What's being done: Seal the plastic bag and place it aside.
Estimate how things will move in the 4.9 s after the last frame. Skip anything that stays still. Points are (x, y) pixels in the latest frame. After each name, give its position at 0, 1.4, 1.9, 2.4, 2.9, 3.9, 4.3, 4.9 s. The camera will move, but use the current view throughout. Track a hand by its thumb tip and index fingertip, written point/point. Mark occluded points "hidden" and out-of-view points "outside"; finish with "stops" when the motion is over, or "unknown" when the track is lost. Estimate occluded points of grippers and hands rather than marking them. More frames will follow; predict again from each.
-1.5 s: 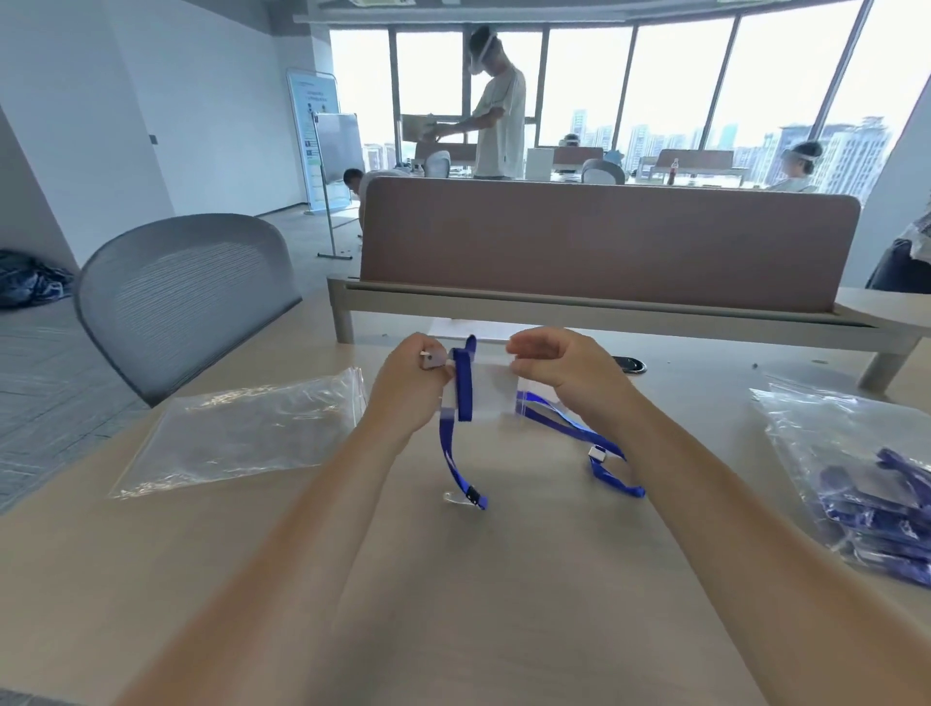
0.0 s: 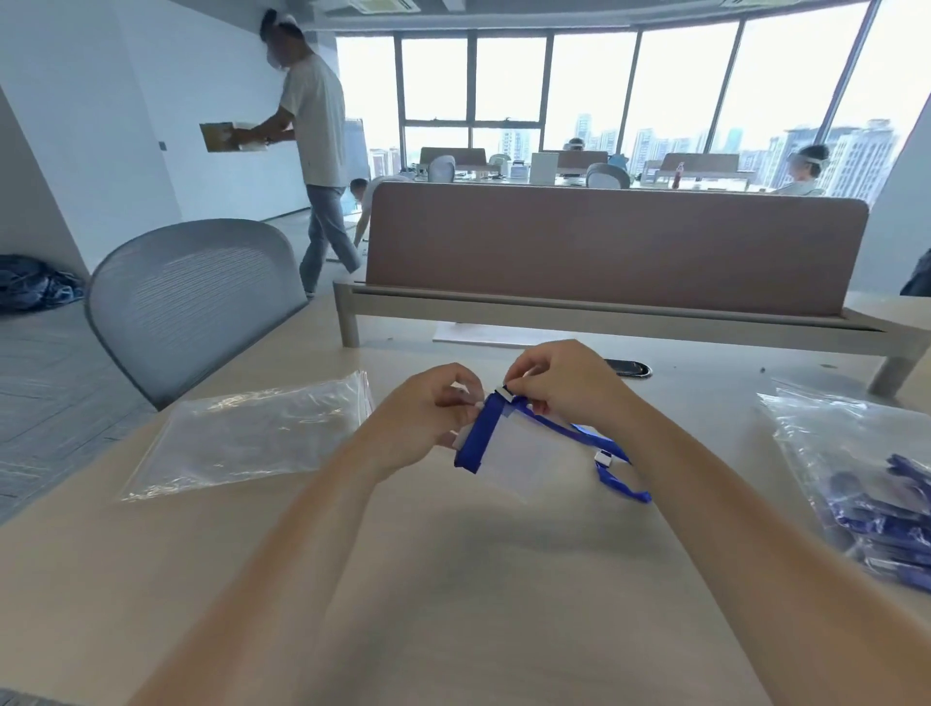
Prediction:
badge holder wrapped with blue lanyard: (498, 437) (405, 397) (398, 397) (425, 390) (486, 463) (506, 482) (493, 482) (448, 514)
clear zip bag: (255, 434) (256, 434) (260, 433) (267, 451) (327, 513) (362, 508) (370, 509) (374, 515)
left hand: (474, 410)/(481, 397) (376, 414)/(345, 420) (328, 411)/(339, 417) (377, 445)/(358, 450) (442, 499)/(428, 501) (464, 497)/(465, 508) (481, 479)/(477, 497) (451, 466)/(461, 477)
right hand: (512, 381)/(508, 386) (404, 376)/(411, 372) (403, 374)/(406, 375) (432, 363)/(440, 368) (507, 447)/(509, 437) (516, 465)/(526, 447) (495, 462)/(502, 468) (480, 493)/(488, 504)

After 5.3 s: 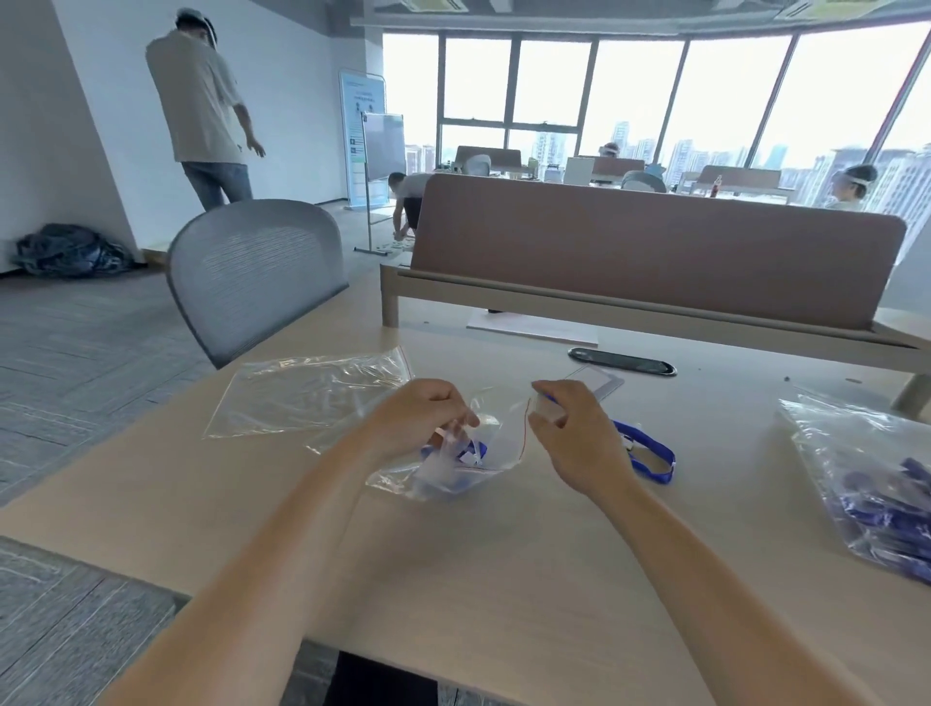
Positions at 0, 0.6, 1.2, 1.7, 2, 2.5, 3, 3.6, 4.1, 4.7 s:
badge holder wrapped with blue lanyard: (460, 460) (430, 463) (425, 483) (434, 483) (423, 492) (417, 495) (417, 501) (414, 500) (413, 494) (420, 500)
clear zip bag: (433, 448) (408, 438) (429, 458) (430, 462) (422, 475) (419, 482) stops
left hand: (455, 413)/(461, 427) (429, 537)/(411, 477) (371, 447)/(376, 459) (365, 457)/(363, 459) (381, 464)/(376, 467) (377, 464)/(377, 463) (379, 463)/(382, 463) (374, 462)/(380, 463) (365, 455)/(373, 460) (399, 467)/(404, 473)
right hand: (531, 410)/(530, 382) (509, 441)/(501, 430) (501, 453)/(504, 456) (482, 453)/(487, 454) (427, 463)/(428, 462) (403, 466)/(400, 463) (393, 470)/(395, 471) (386, 468)/(388, 470) (395, 461)/(399, 467) (414, 462)/(417, 469)

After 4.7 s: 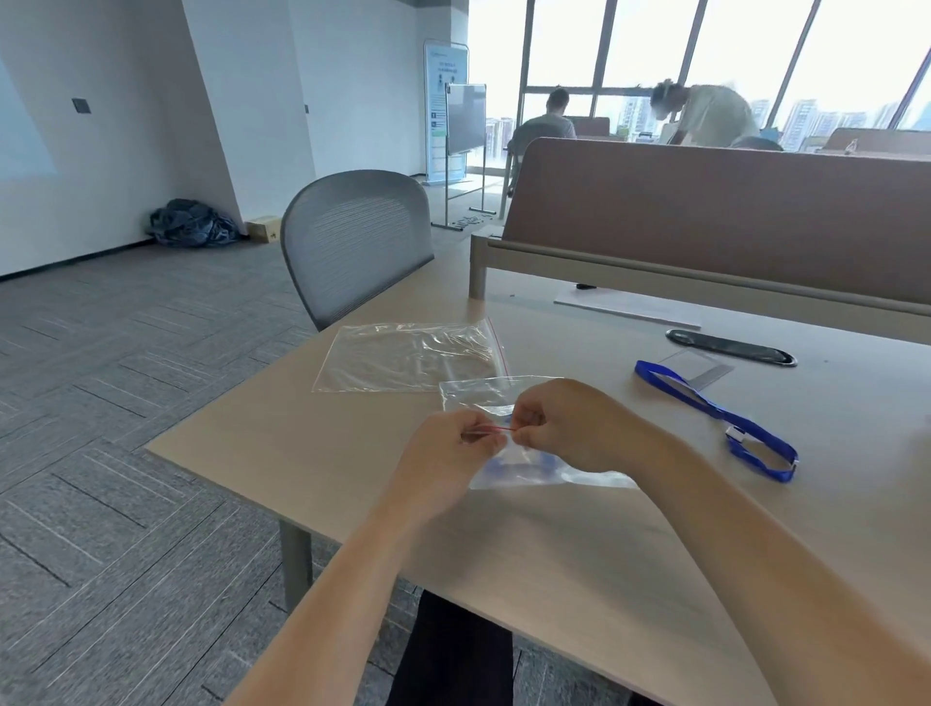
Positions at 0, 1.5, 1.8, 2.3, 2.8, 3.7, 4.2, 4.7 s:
badge holder wrapped with blue lanyard: (521, 467) (537, 456) (538, 452) (544, 456) (569, 462) (726, 447) outside outside
clear zip bag: (516, 453) (541, 430) (544, 427) (554, 429) (581, 430) (723, 395) outside outside
left hand: (500, 434)/(505, 440) (525, 422)/(526, 431) (527, 422)/(532, 414) (558, 424)/(559, 431) (586, 391)/(594, 373) (627, 328)/(632, 332) outside outside
right hand: (515, 430)/(521, 437) (580, 437)/(581, 442) (590, 444)/(593, 449) (605, 435)/(605, 440) (663, 390)/(665, 398) (889, 347)/(890, 350) outside outside

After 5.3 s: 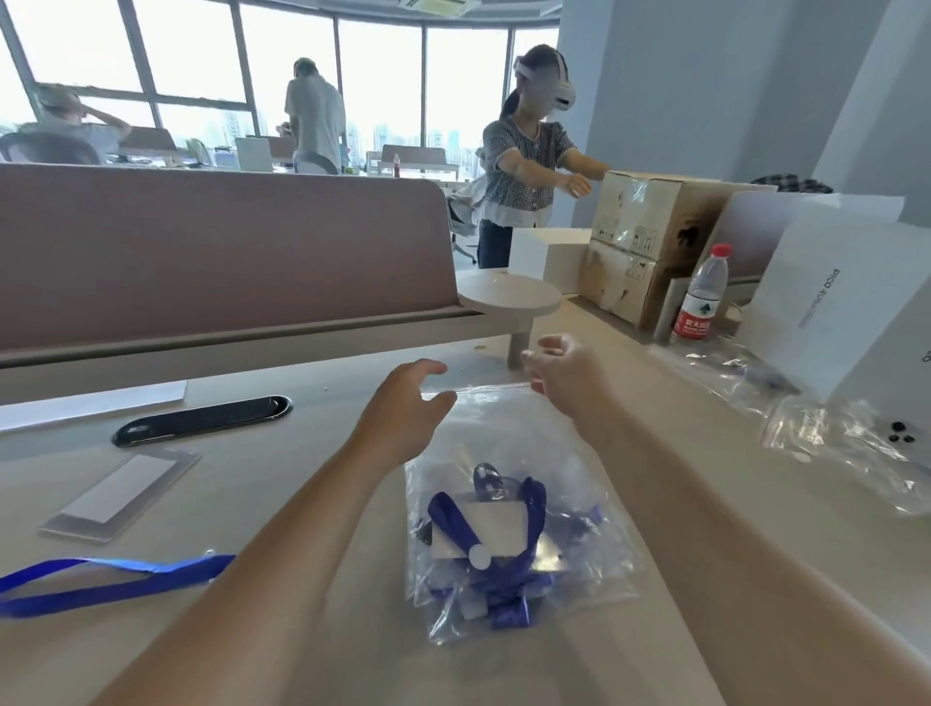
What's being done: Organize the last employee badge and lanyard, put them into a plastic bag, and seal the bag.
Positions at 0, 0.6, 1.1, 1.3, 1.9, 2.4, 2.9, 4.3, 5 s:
clear badge holder: (121, 492) (121, 492) (121, 492) (132, 485) (101, 508) outside outside outside outside
blue lanyard: (131, 579) (131, 579) (131, 579) (131, 579) (131, 579) (34, 702) outside outside outside
left hand: (451, 388)/(445, 362) (87, 553)/(90, 564) (86, 492)/(61, 506) (142, 493)/(77, 504) (77, 516)/(49, 496) outside outside outside outside
right hand: (522, 353)/(532, 347) (237, 491)/(239, 472) (152, 465)/(155, 471) (162, 450)/(160, 450) (159, 484)/(154, 491) (152, 653)/(135, 667) outside outside outside

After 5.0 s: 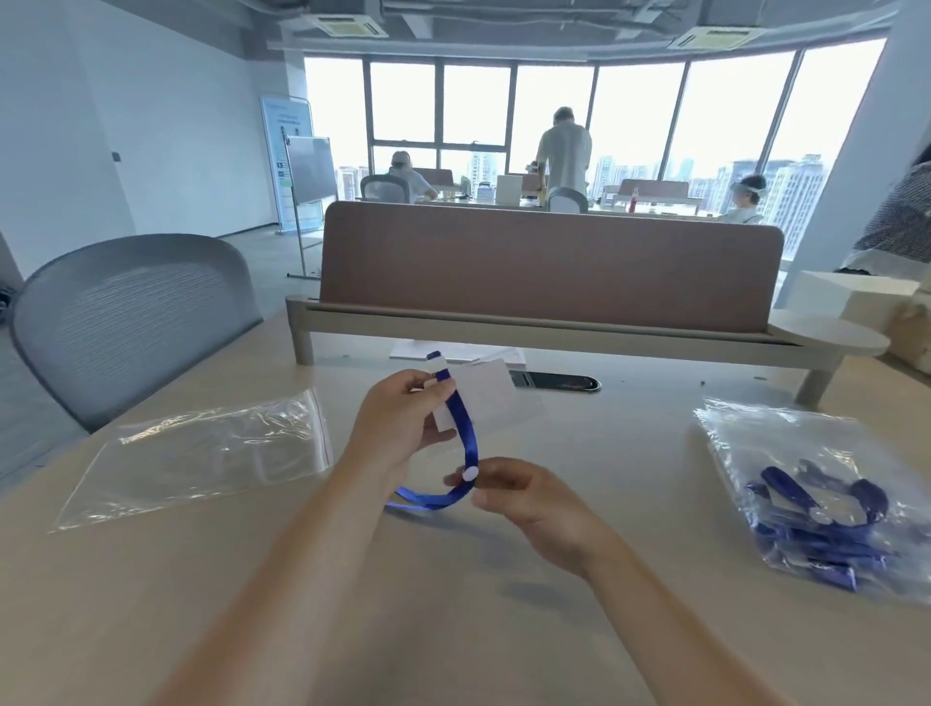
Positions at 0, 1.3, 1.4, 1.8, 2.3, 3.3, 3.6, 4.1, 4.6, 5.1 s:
clear badge holder: (487, 396) (456, 419) (461, 435) (493, 535) (457, 528) (350, 483) (378, 428) (386, 429) (432, 425) (507, 509)
blue lanyard: (465, 459) (453, 460) (451, 466) (468, 514) (429, 512) (327, 467) (365, 418) (376, 417) (417, 416) (489, 477)
clear zip bag: (204, 456) (204, 456) (204, 456) (204, 456) (204, 456) (204, 456) (214, 472) (200, 483) (343, 446) (369, 468)
left hand: (449, 386)/(451, 390) (417, 418)/(413, 421) (427, 424)/(427, 423) (477, 495)/(470, 495) (437, 481)/(425, 470) (314, 425)/(313, 415) (320, 412)/(305, 428) (306, 430)/(311, 438) (389, 477)/(383, 476) (442, 493)/(445, 493)
right hand: (470, 500)/(458, 483) (485, 517)/(468, 524) (489, 523)/(470, 526) (503, 469)/(492, 471) (456, 469)/(451, 454) (341, 438)/(343, 430) (388, 395)/(385, 392) (407, 400)/(397, 395) (448, 406)/(449, 401) (529, 471)/(530, 463)

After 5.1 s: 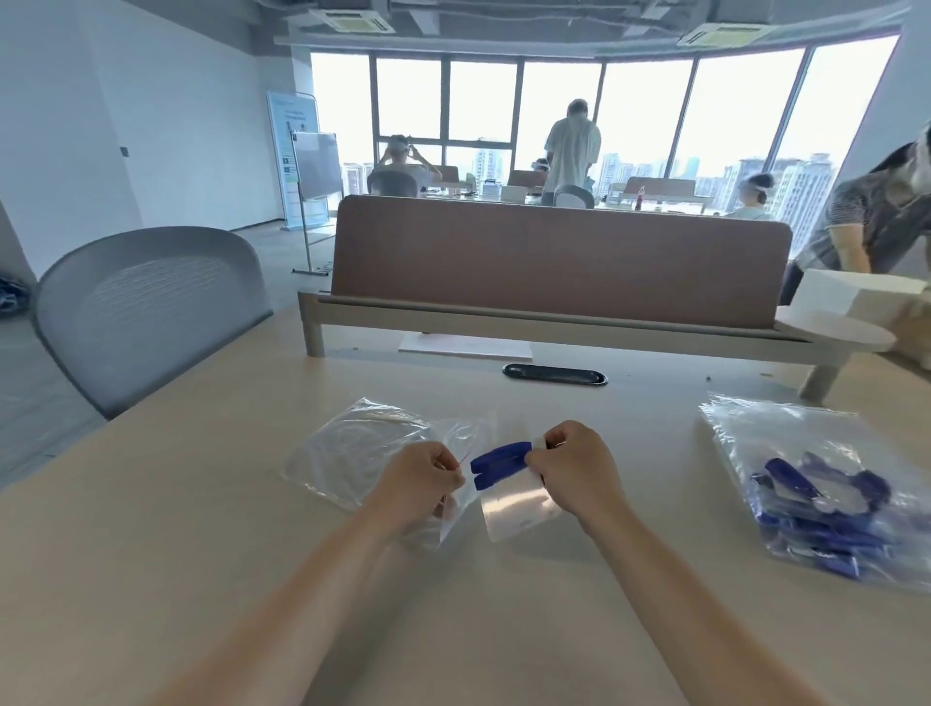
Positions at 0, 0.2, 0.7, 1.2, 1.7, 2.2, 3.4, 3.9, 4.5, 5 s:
clear badge holder: (518, 495) (529, 505) (548, 491) (507, 487) (480, 491) (462, 490) (445, 482) (451, 486) (443, 489) (445, 495)
blue lanyard: (500, 464) (513, 473) (533, 470) (515, 462) (501, 494) (481, 485) (456, 478) (460, 482) (455, 485) (451, 500)
clear zip bag: (378, 459) (388, 462) (401, 464) (395, 483) (385, 477) (409, 474) (453, 462) (457, 468) (457, 469) (448, 478)
left hand: (454, 479)/(456, 479) (470, 479)/(472, 480) (484, 481)/(484, 484) (505, 474)/(504, 480) (488, 446)/(494, 454) (470, 430)/(475, 437) (363, 429)/(367, 439) (395, 455)/(393, 456) (387, 456)/(381, 459) (402, 462)/(393, 467)
right hand: (540, 458)/(540, 451) (552, 465)/(552, 459) (573, 472)/(574, 465) (522, 469)/(536, 465) (511, 472)/(503, 495) (523, 444)/(529, 424) (507, 461)/(509, 436) (502, 462)/(499, 447) (483, 469)/(487, 468) (428, 472)/(428, 462)

